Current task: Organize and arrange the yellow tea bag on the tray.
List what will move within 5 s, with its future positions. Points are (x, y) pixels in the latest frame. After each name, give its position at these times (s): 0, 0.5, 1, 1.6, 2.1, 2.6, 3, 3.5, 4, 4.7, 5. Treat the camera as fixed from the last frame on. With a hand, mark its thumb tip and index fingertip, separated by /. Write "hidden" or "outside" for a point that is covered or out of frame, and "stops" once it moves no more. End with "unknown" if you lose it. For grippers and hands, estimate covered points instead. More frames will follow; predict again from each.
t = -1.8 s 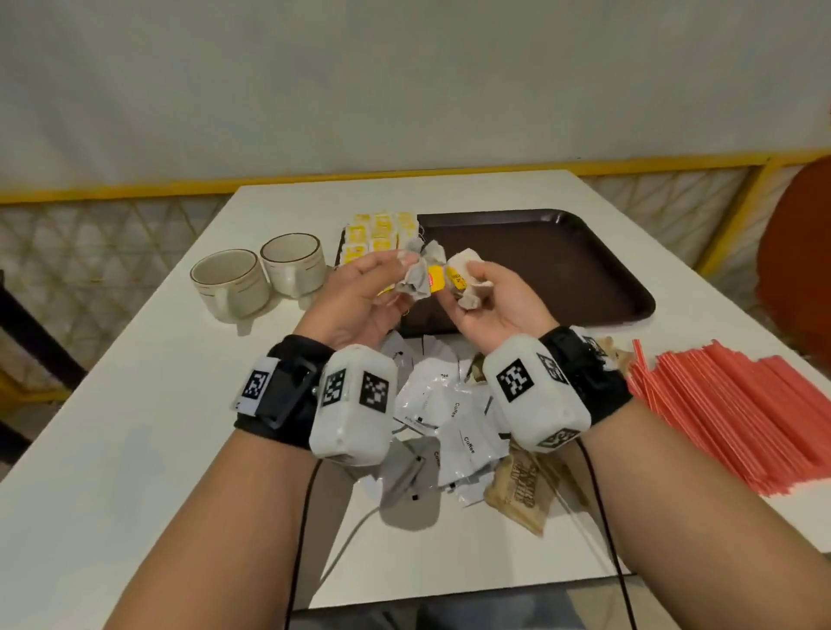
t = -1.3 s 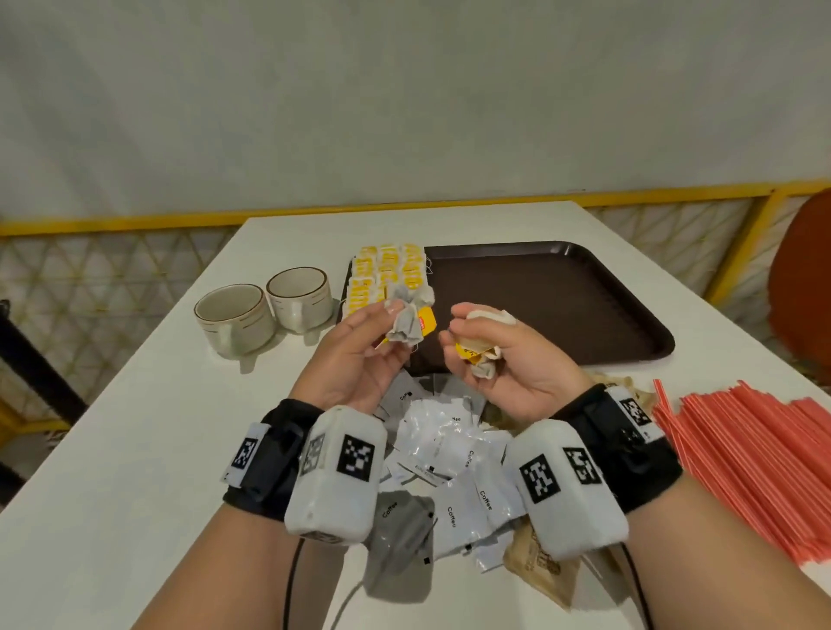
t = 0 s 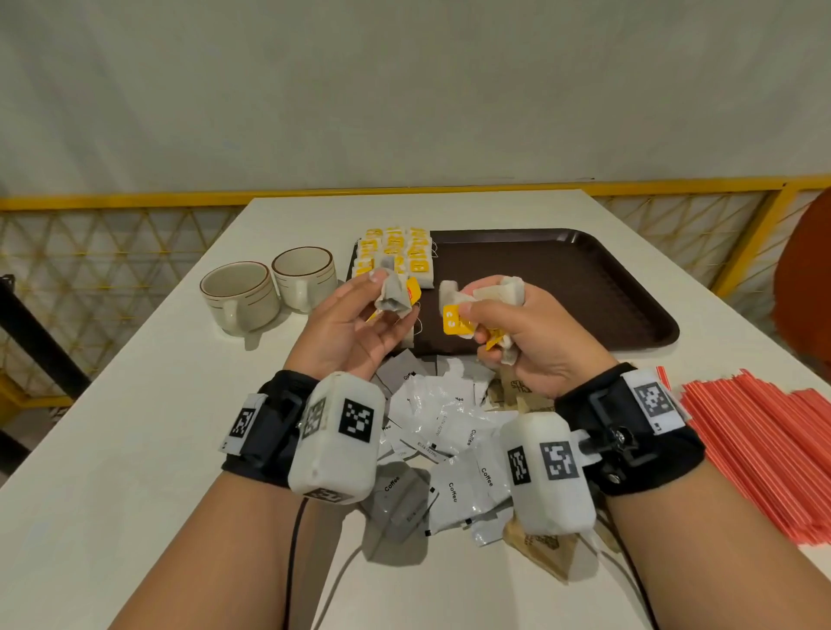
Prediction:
small stack of yellow-tagged tea bags: (396, 291) (405, 289) (415, 284) (419, 300) (415, 302) (412, 305) (398, 314) (405, 308) (441, 332) (442, 319) (438, 313)
yellow-tagged tea bag: (499, 305) (495, 299) (496, 295) (481, 314) (474, 317) (485, 307) (496, 297) (488, 301) (491, 296) (498, 306) (491, 307)
left hand: (385, 276)/(391, 271) (391, 275)/(398, 269) (414, 303)/(410, 290) (419, 315)/(430, 318) (412, 309)/(421, 307) (403, 289)/(415, 309) (406, 304)/(391, 286) (400, 307)/(388, 295) (428, 321)/(421, 309) (473, 332)/(473, 334) (481, 336)/(470, 315)
right hand: (457, 310)/(460, 294) (451, 315)/(453, 292) (461, 299)/(453, 290) (438, 327)/(435, 317) (430, 345)/(424, 314) (448, 310)/(446, 299) (459, 304)/(459, 296) (447, 311)/(447, 301) (448, 302)/(454, 288) (482, 270)/(465, 289) (473, 271)/(459, 295)

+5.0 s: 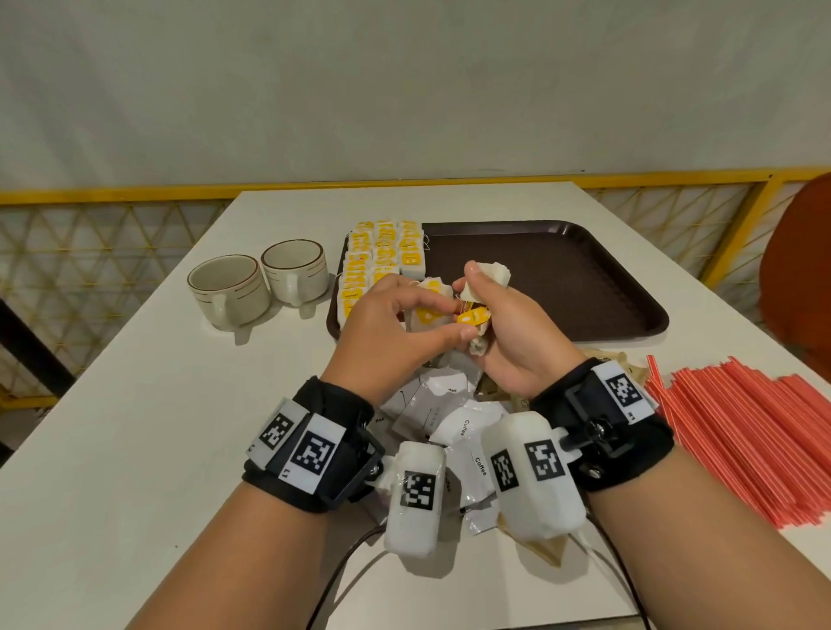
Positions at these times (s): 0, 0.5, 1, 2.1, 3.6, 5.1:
small stack of yellow-tagged tea bags: (430, 304) (416, 315) (404, 307) (416, 307) (432, 312) (429, 320)
left hand: (473, 326)/(462, 305) (425, 290)/(430, 287) (421, 286)/(424, 277) (408, 293)/(404, 276) (414, 300)/(417, 280) (423, 311)/(438, 304)
right hand: (465, 261)/(451, 286) (479, 265)/(458, 276) (430, 289)/(427, 293) (427, 303)/(433, 293) (434, 299)/(438, 288) (456, 271)/(445, 284)

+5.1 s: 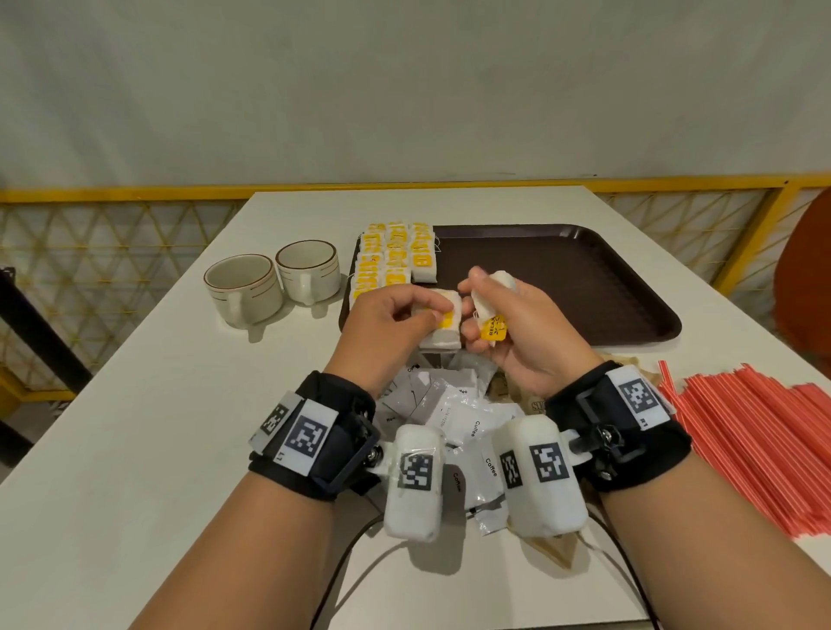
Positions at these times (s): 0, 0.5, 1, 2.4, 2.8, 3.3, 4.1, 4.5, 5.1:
small stack of yellow-tagged tea bags: (441, 321) (442, 328) (430, 312) (420, 304) (410, 302) (417, 310) (395, 277) (427, 255) (430, 295)
yellow-tagged tea bag: (492, 299) (484, 296) (474, 284) (501, 284) (470, 291) (449, 319) (461, 284) (460, 287) (438, 315)
left hand: (435, 312)/(451, 305) (474, 330)/(468, 316) (472, 321)/(456, 303) (412, 283)/(408, 304) (399, 282)/(409, 295) (415, 292)/(423, 297) (390, 271)/(395, 251) (423, 251)/(428, 240) (422, 255)/(429, 250)
right hand: (470, 273)/(458, 285) (492, 265)/(459, 283) (466, 283)/(450, 268) (487, 271)/(506, 278) (475, 283)/(475, 250) (455, 300)/(447, 281) (462, 269)/(462, 265) (460, 277)/(457, 271) (464, 263)/(462, 257)

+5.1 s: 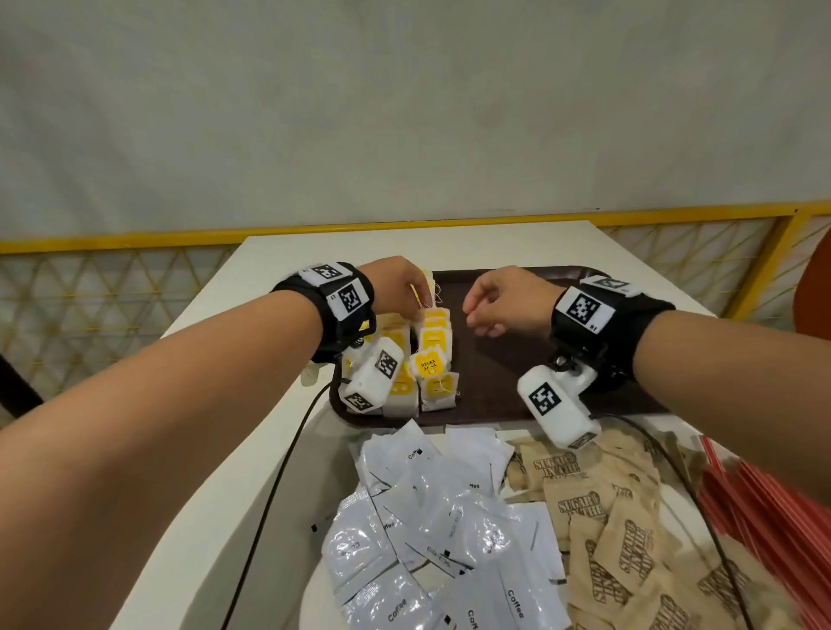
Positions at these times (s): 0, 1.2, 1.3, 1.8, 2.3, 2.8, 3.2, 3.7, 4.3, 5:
left hand: (421, 312)/(429, 305) (416, 303)/(413, 303) (411, 302)/(407, 303) (410, 300)/(398, 303) (416, 299)/(402, 300) (421, 313)/(409, 309) (424, 318)/(409, 317) (423, 310)/(423, 310) (423, 338)/(410, 331) (419, 320)/(411, 319)
right hand: (468, 321)/(466, 315) (437, 341)/(440, 320) (437, 344)/(439, 324) (432, 335)/(438, 326) (434, 338)/(436, 318) (431, 337)/(439, 321) (435, 337)/(438, 318) (439, 352)/(443, 329) (434, 347)/(443, 335) (444, 326)/(437, 316)

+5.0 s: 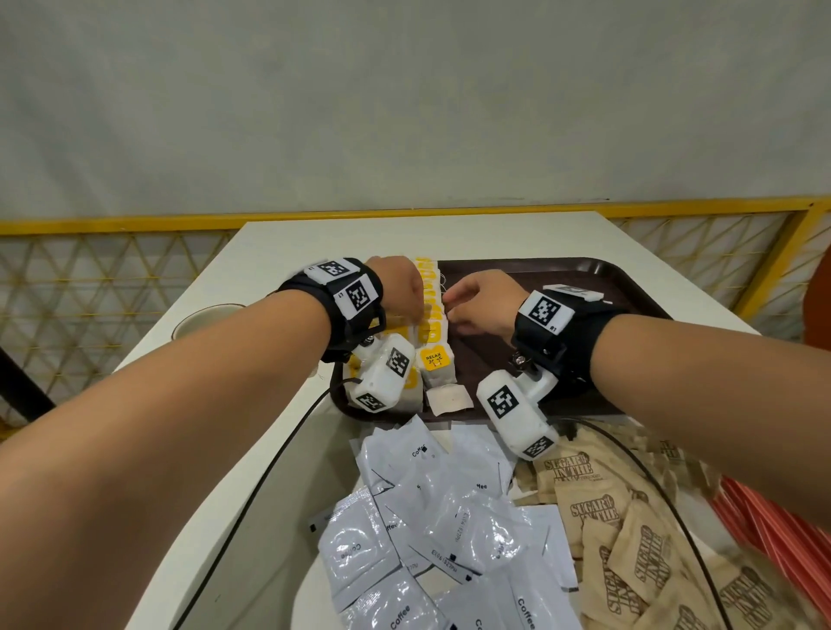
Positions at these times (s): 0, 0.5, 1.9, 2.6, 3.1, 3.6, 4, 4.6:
small stack of yellow-tagged tea bags: (438, 361) (438, 354) (432, 339) stops
yellow-tagged tea bag: (449, 399) (449, 399) (439, 365) (433, 365) (435, 361) stops
left hand: (424, 311)/(416, 310) (435, 338)/(420, 332) (436, 335)/(425, 337) (434, 339)/(424, 327) (389, 303)/(396, 281) (403, 313)/(411, 310) (436, 334)/(416, 336) (419, 329)/(409, 332)
right hand: (450, 317)/(443, 308) (441, 350)/(446, 326) (447, 361)/(445, 352) (446, 382)/(443, 373) (442, 359)/(444, 354) (444, 351)/(434, 346) (444, 381)/(450, 356) (444, 375)/(450, 360)

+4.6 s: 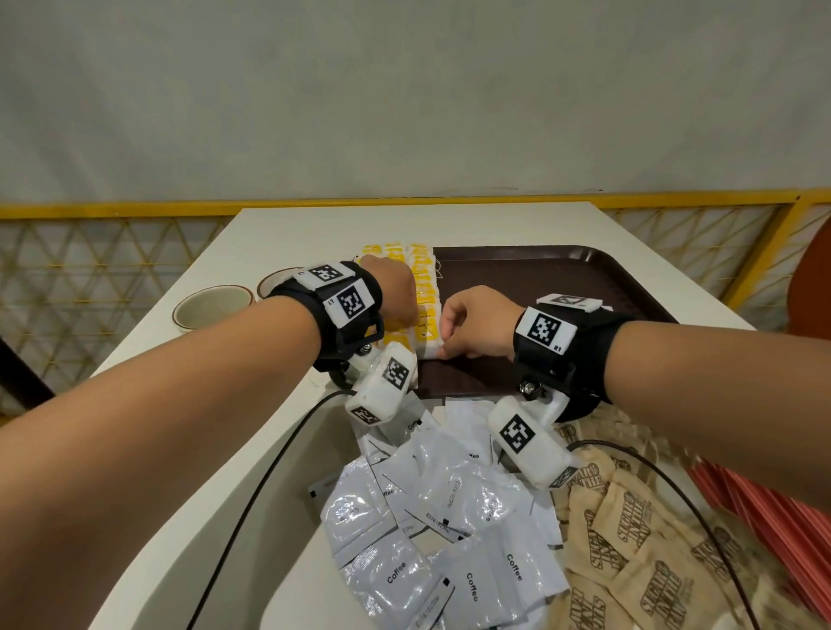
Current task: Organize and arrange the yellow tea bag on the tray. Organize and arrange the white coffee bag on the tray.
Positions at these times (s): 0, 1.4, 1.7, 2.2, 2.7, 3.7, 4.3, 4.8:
bunch of white coffee packets: (441, 516) (441, 516) (441, 516) (441, 516) (441, 516) (433, 453) (445, 379) (464, 321)
left hand: (414, 311)/(404, 314) (370, 248)/(365, 268) (372, 235)/(364, 261) (375, 216)/(366, 249) (383, 219)/(372, 248) (391, 529)/(418, 459) (370, 372)/(372, 354) (423, 325)/(433, 309)
right hand: (438, 354)/(445, 340) (444, 288)/(445, 277) (438, 282)/(443, 271) (429, 258)/(445, 244) (430, 262)/(438, 253) (467, 543)/(405, 437) (450, 416)/(435, 384) (468, 327)/(454, 300)

